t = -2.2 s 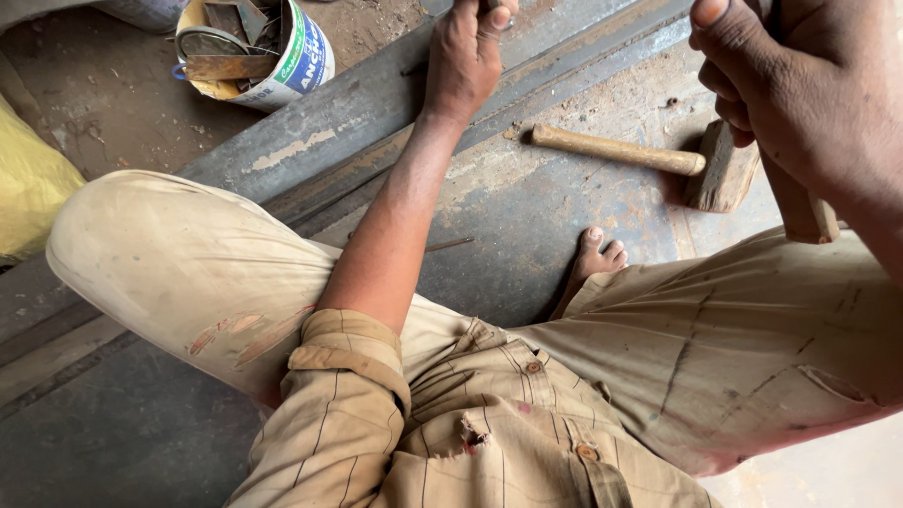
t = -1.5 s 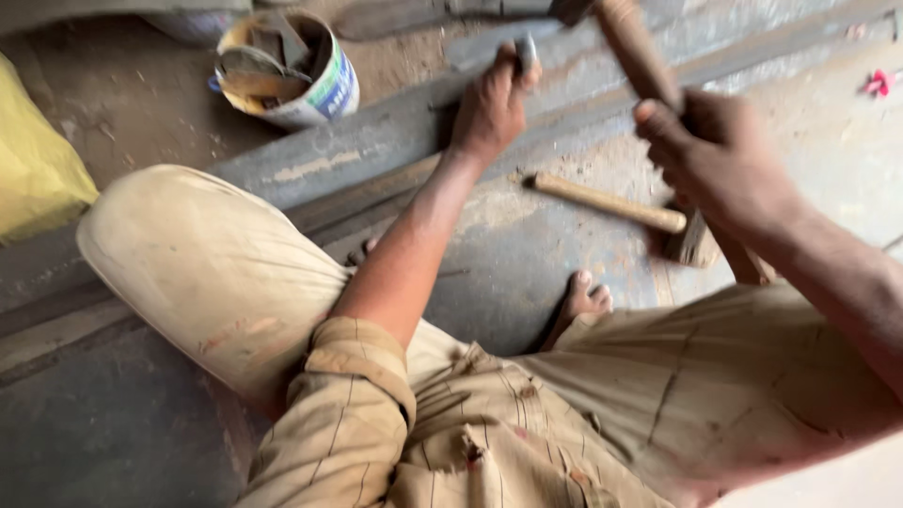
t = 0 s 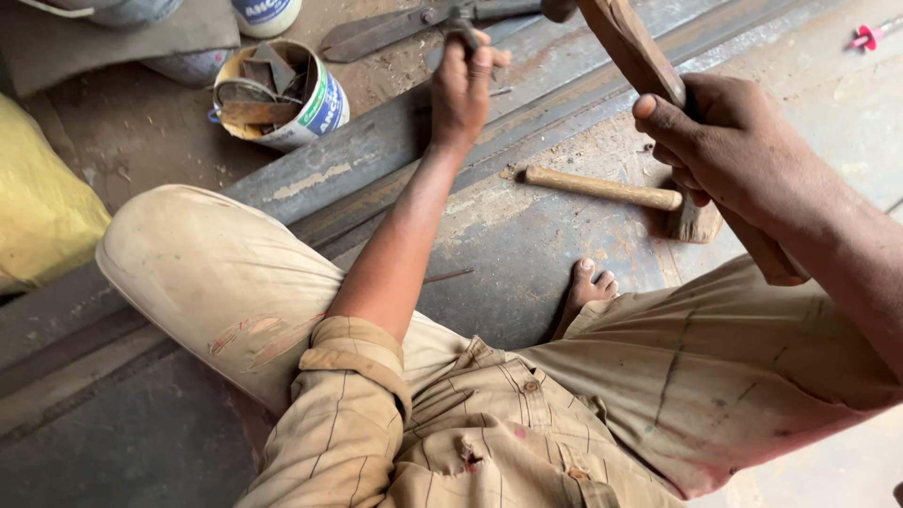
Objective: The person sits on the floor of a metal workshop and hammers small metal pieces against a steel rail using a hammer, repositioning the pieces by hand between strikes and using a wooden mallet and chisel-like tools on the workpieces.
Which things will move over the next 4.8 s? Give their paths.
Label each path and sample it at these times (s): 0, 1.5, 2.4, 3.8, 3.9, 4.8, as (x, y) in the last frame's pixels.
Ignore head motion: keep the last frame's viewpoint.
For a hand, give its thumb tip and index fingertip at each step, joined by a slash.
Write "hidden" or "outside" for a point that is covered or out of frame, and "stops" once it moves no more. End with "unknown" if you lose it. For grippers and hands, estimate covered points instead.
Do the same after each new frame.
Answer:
wooden-handled steel hammer: (652, 78) (664, 45) (602, 75) (552, 134) (571, 118) (559, 135)
flat steel chisel: (464, 31) (571, 244) stops
short thin metal rod: (497, 93) (497, 93) (487, 126) (498, 129) stops
left hand: (479, 44)/(487, 44) (471, 128)/(466, 105) (508, 150)/(520, 161) stops
right hand: (638, 106)/(650, 142) (649, 66)/(648, 93) (592, 115)/(598, 143) (556, 164)/(567, 178) (561, 146)/(570, 167) (564, 164)/(577, 178)

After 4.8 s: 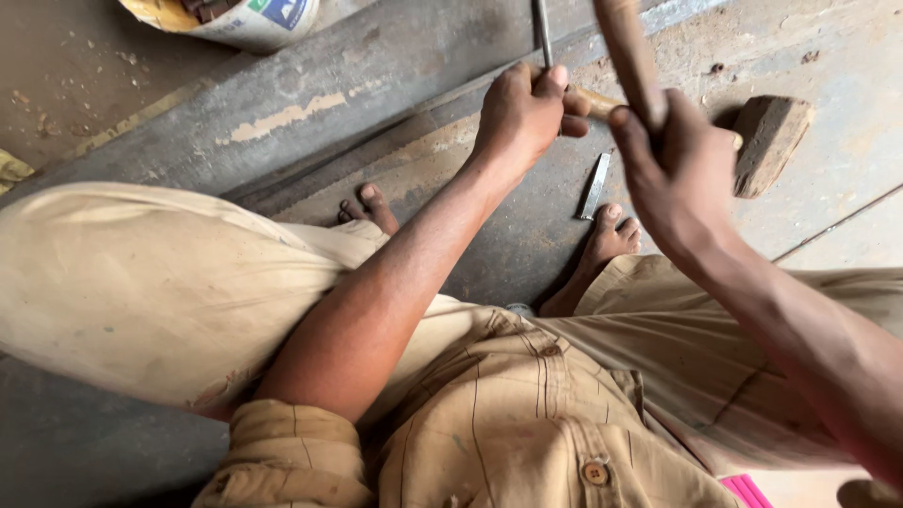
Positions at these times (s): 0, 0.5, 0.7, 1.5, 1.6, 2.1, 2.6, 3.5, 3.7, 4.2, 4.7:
wooden-handled steel hammer: (635, 71) (614, 80) (706, 80) (670, 51) (723, 54) (726, 61) (717, 58) (713, 54) (664, 64) (636, 60) (607, 64)
right hand: (634, 115)/(644, 132) (623, 132)/(644, 155) (649, 106)/(655, 135) (652, 99)/(655, 127) (669, 90)/(667, 119) (665, 98)/(665, 127) (665, 100)/(665, 137) (675, 94)/(671, 127) (639, 104)/(643, 123) (636, 110)/(640, 130) (623, 114)/(632, 136)

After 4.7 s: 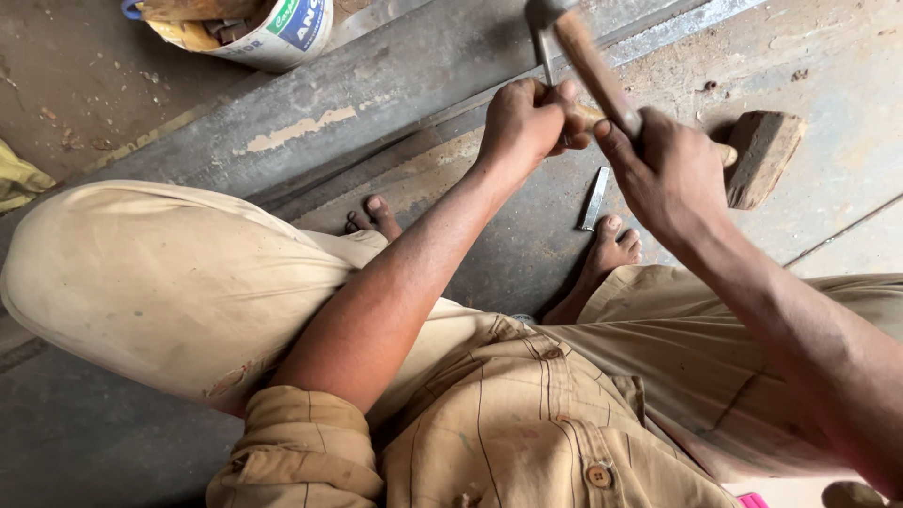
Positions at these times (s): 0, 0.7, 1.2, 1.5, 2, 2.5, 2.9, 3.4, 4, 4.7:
wooden-handled steel hammer: (600, 82) (678, 72) (655, 90) (639, 79) (657, 81) (622, 81) (648, 84) (627, 77) (637, 82) (657, 97)
left hand: (570, 83)/(566, 107) (574, 84)/(562, 117) (577, 85)/(559, 116) (574, 82)/(561, 114) (564, 78)/(566, 108) (552, 82)/(568, 105) (545, 86)/(566, 107) (545, 84)/(569, 103) (539, 91)/(567, 101) (529, 86)/(554, 94)
right hand: (616, 127)/(626, 148) (644, 110)/(645, 133) (624, 119)/(632, 136) (626, 118)/(631, 137) (633, 116)/(632, 140) (622, 120)/(628, 150) (625, 115)/(630, 146) (625, 126)/(639, 167) (615, 120)/(624, 145) (665, 137)/(717, 147)

